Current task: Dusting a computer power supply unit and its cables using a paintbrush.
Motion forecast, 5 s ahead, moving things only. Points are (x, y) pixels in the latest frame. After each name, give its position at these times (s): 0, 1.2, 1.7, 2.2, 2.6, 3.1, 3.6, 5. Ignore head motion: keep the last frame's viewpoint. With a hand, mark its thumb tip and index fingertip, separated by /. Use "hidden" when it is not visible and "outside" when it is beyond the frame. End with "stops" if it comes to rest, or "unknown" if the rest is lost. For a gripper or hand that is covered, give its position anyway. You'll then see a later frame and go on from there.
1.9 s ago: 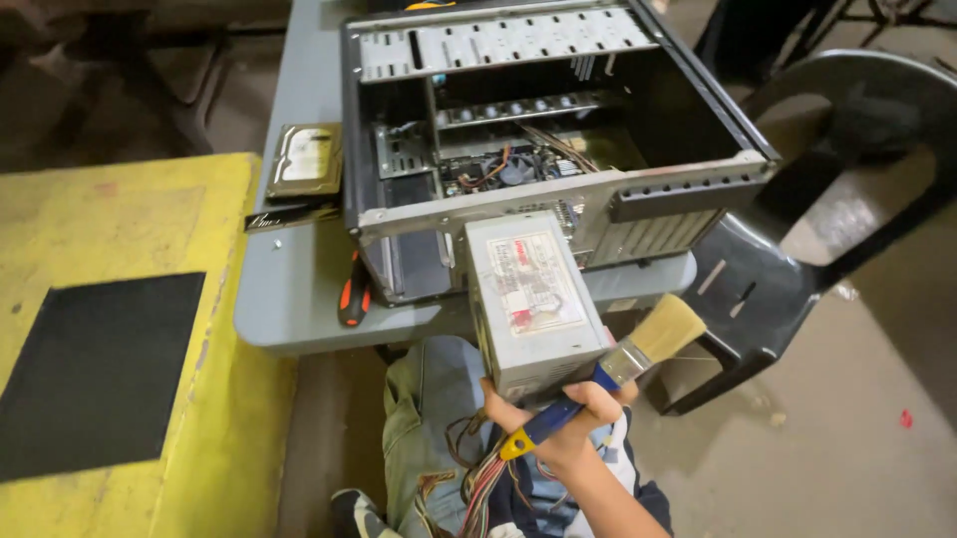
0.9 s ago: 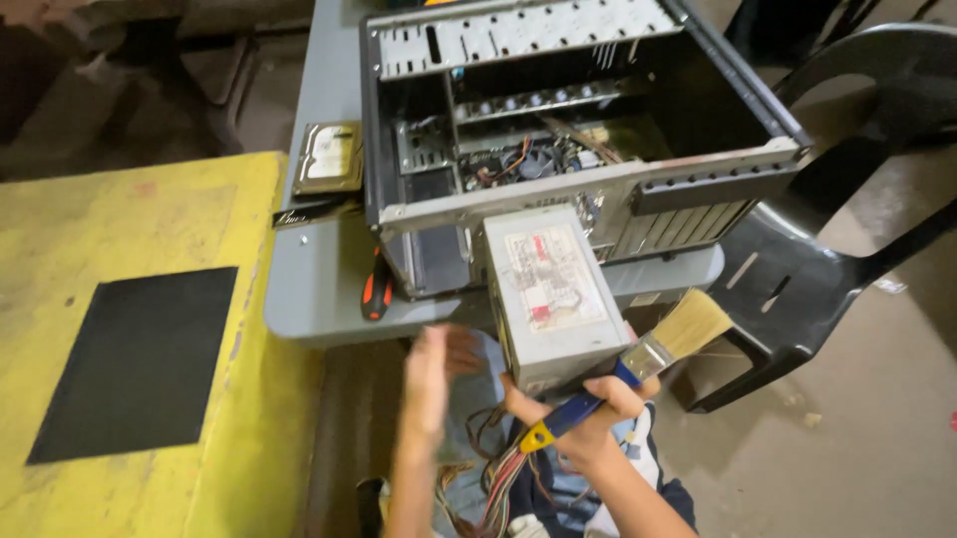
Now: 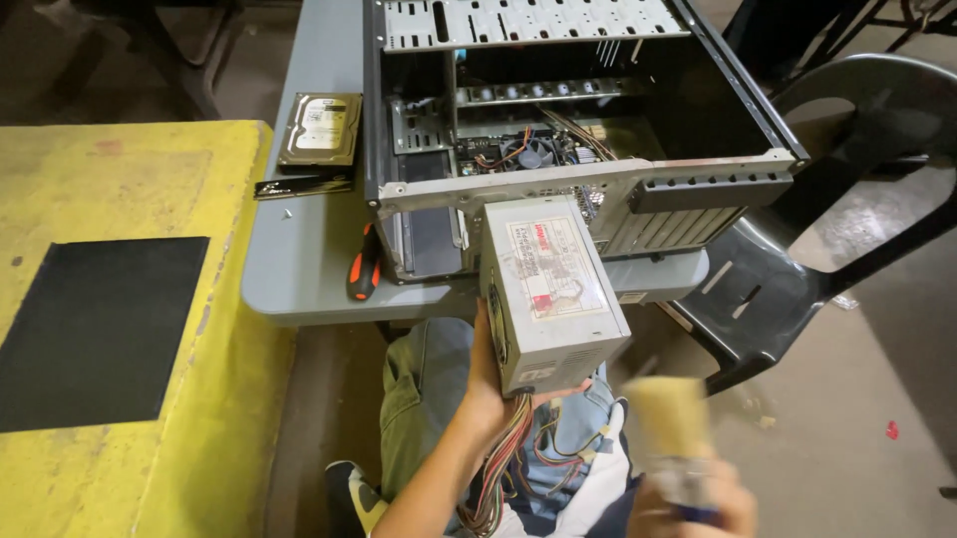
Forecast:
blue and yellow paintbrush: (680, 478) (570, 446) (733, 428) (588, 467) (633, 457) (595, 444) (560, 491) (581, 463)
multicolored power cable bundle: (505, 456) (511, 461) (514, 456) (504, 466) (515, 454) (517, 453) (521, 442) (516, 461)
left hand: (483, 305)/(531, 299) (489, 308)/(540, 299) (489, 306)/(538, 304) (485, 310)/(534, 303) (487, 314)/(522, 308) (488, 314)/(533, 308) (511, 336)/(525, 310) (487, 308)/(538, 299)
right hand: (662, 487)/(661, 463) (572, 493)/(584, 481) (734, 461)/(712, 458) (579, 488)/(596, 490) (627, 479)/(628, 471) (584, 478)/(594, 479) (555, 501)/(593, 511) (571, 478)/(587, 497)

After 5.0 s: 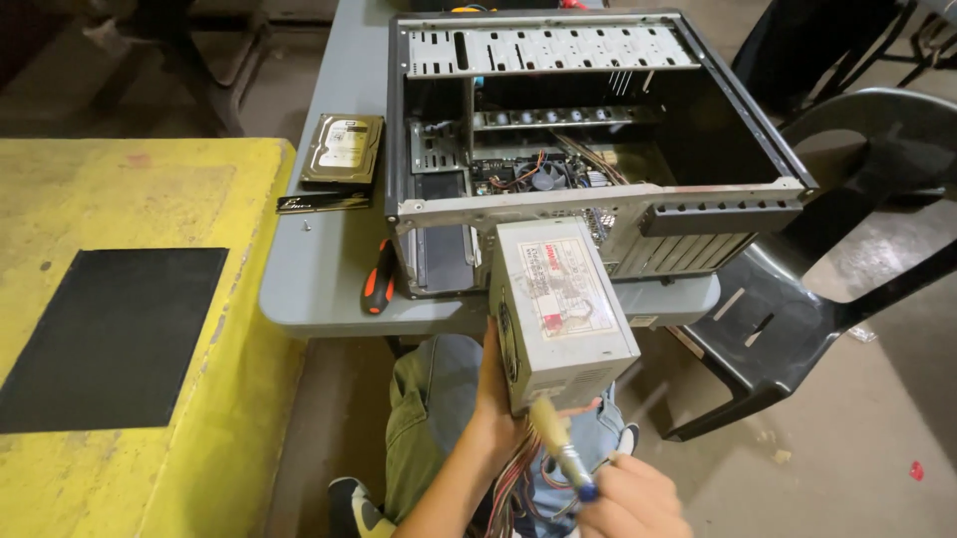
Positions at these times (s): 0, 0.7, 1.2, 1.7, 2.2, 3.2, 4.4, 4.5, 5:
blue and yellow paintbrush: (580, 478) (596, 458) (585, 460) (600, 456) (613, 453) (580, 459) (662, 455) (654, 454) (612, 449)
multicolored power cable bundle: (516, 475) (516, 469) (514, 464) (507, 478) (518, 456) (516, 453) (515, 461) (516, 460) (525, 461)
right hand: (570, 493)/(585, 513) (599, 495)/(603, 501) (578, 498)/(581, 491) unknown

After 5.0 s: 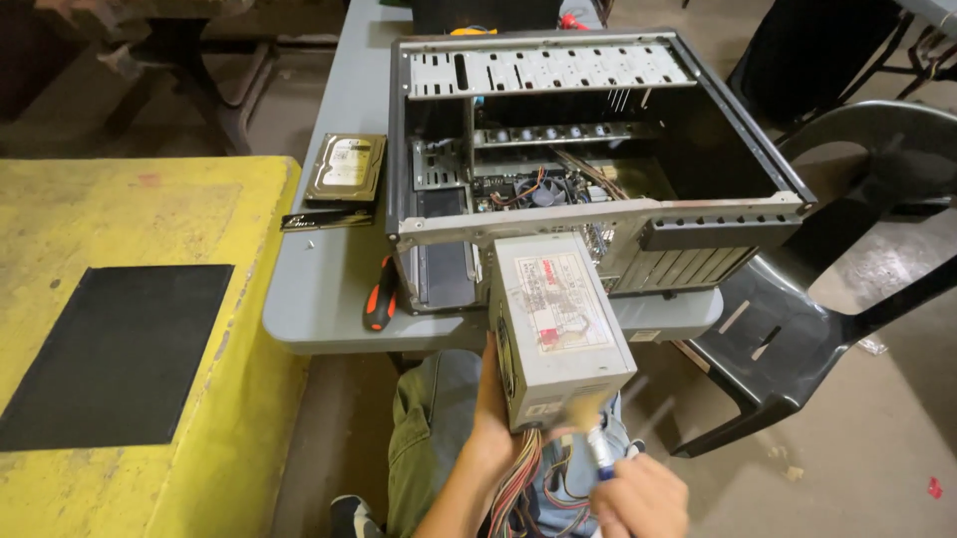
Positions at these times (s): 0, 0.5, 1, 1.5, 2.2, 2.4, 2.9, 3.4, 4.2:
grey power supply unit: (558, 329) (560, 337) (553, 336) (551, 334) (548, 337) (552, 333) (564, 346) (521, 366) (509, 328)
blue and yellow paintbrush: (604, 466) (581, 490) (594, 494) (654, 466) (681, 294) (744, 350) (715, 441) (615, 428) (602, 359)
multicolored power cable bundle: (517, 478) (515, 478) (511, 482) (511, 477) (511, 475) (511, 475) (539, 485) (556, 505) (544, 465)
left hand: (490, 344)/(527, 341) (490, 343)/(532, 336) (484, 342)/(525, 328) (484, 341)/(533, 338) (482, 335)/(534, 334) (482, 336)/(537, 335) (487, 352)/(532, 342) (449, 397)/(474, 352) (447, 380)/(479, 353)
right hand: (590, 510)/(597, 507) (593, 504)/(601, 508) (598, 509)/(608, 510) (655, 511)/(660, 497) (650, 260)/(642, 318) (700, 313)/(673, 349) (677, 418)/(681, 387) (533, 443)/(591, 344) (538, 400)/(565, 301)

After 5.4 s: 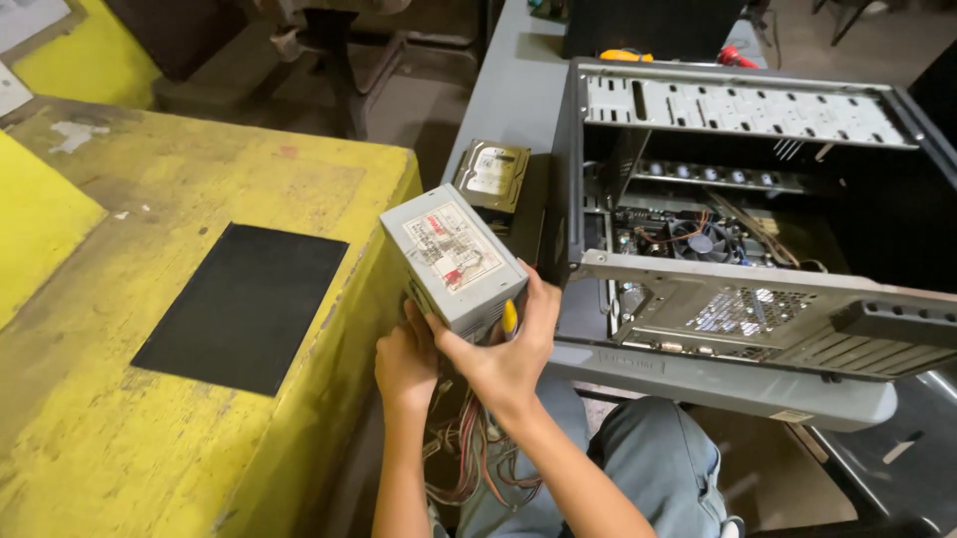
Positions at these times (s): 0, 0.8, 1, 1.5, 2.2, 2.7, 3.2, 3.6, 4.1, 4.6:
blue and yellow paintbrush: (508, 321) (570, 480) (592, 484) (573, 528) (676, 477) (649, 483) (643, 528) outside outside outside
multicolored power cable bundle: (476, 441) (471, 433) (464, 430) (488, 436) (518, 441) (509, 442) (540, 427) (551, 425) (566, 433) (590, 419)
left hand: (417, 307)/(427, 344) (446, 478)/(454, 416) (455, 442)/(471, 424) (485, 453)/(495, 449) (508, 499)/(509, 472) (503, 521)/(497, 503) (571, 500)/(564, 471) (581, 478)/(575, 457) (540, 474)/(546, 455) (560, 533)/(555, 527)
right hand: (438, 319)/(520, 260) (528, 469)/(552, 414) (554, 491)/(580, 442) outside/(561, 458) (648, 470)/(632, 467) (622, 485)/(613, 475) outside/(589, 511) outside/(605, 495) outside outside

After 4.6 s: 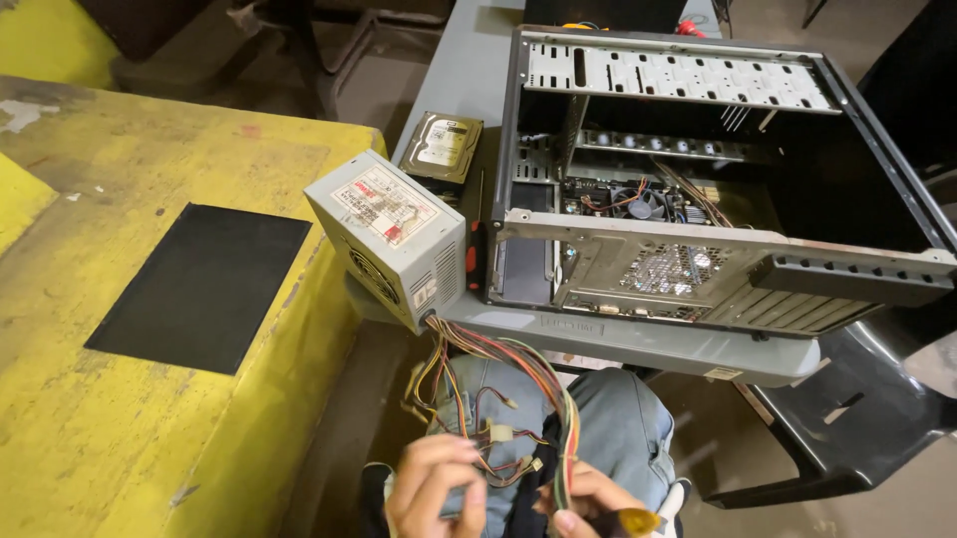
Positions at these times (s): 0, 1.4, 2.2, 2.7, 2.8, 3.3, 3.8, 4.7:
blue and yellow paintbrush: (621, 525) (671, 475) (566, 421) (518, 347) (520, 347) (466, 330) (469, 333) (474, 338)
multicolored power cable bundle: (523, 381) (498, 400) (472, 403) (467, 410) (471, 409) stops
left hand: (482, 485)/(478, 480) (495, 518)/outside (441, 535)/(434, 513) (420, 512)/(413, 511) (425, 513)/(417, 506) (446, 490)/(436, 486) (445, 486)/(431, 487) (441, 496)/(431, 492)
right hand: (559, 512)/(554, 496) outside/(682, 506) (539, 416)/(532, 435) (476, 347)/(492, 366) (480, 336)/(486, 347) (426, 324)/(453, 330) (431, 317)/(450, 346) (442, 321)/(475, 353)

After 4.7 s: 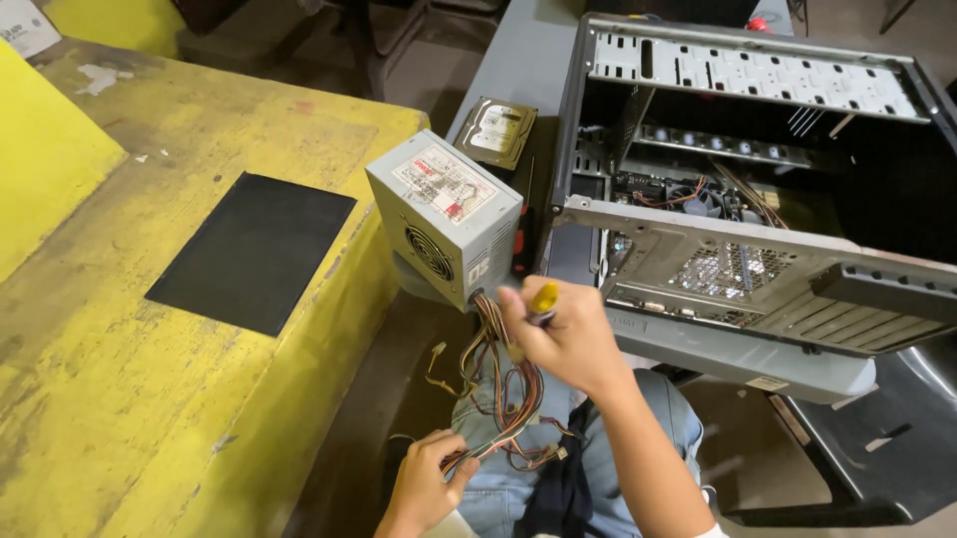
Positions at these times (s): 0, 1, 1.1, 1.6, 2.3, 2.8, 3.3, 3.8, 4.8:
blue and yellow paintbrush: (535, 317) (643, 429) (640, 426) (632, 425) (608, 428) (641, 464) (668, 468) (592, 397) (675, 485)
multicolored power cable bundle: (511, 389) (512, 383) (515, 381) (509, 366) (514, 361) (518, 373) (526, 374) (533, 366) (544, 369)
left hand: (472, 470)/(463, 465) (525, 477)/(528, 474) (534, 450)/(538, 462) (551, 437)/(555, 450) (553, 439)/(560, 442) (565, 456)/(560, 437) (574, 459)/(569, 439) (572, 485)/(551, 470) (514, 450)/(520, 483)
right hand: (506, 297)/(535, 331) (619, 403)/(595, 414) (617, 402)/(597, 417) (613, 401)/(603, 429) (598, 422)/(587, 423) (621, 434)/(615, 459) (641, 443)/(629, 454) (558, 381)/(556, 407) (674, 484)/(681, 495)

